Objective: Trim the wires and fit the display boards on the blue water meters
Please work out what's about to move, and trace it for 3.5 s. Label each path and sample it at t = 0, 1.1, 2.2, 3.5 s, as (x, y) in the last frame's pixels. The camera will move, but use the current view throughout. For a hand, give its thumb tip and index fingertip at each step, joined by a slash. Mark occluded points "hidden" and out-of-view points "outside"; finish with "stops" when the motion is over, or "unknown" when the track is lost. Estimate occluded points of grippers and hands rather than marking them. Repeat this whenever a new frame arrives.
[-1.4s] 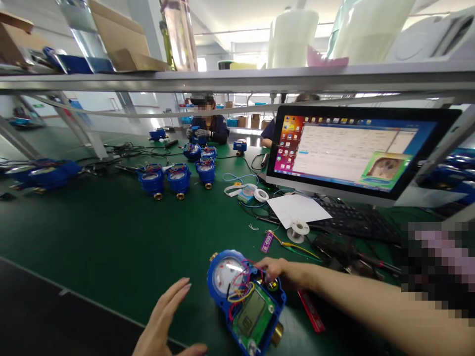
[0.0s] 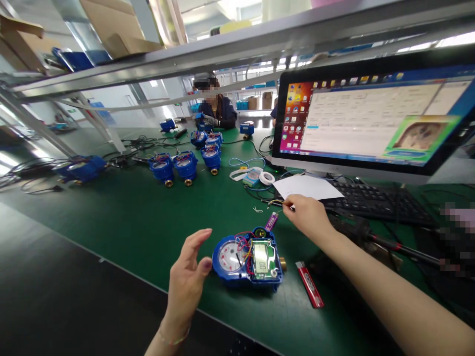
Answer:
blue water meter with display board: (249, 260) (249, 260) (250, 270) (249, 268)
yellow and green test lead with clips: (278, 203) (275, 331) (265, 320) (269, 320)
left hand: (213, 261)/(210, 235) (259, 284)/(263, 286) (251, 306)/(254, 301) (258, 299)/(256, 299)

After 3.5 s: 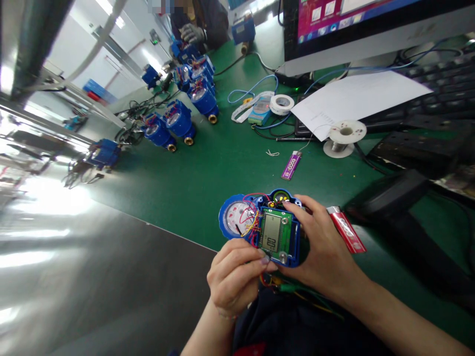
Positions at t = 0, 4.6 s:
left hand: (273, 263)/(268, 265) (269, 245)/(271, 255)

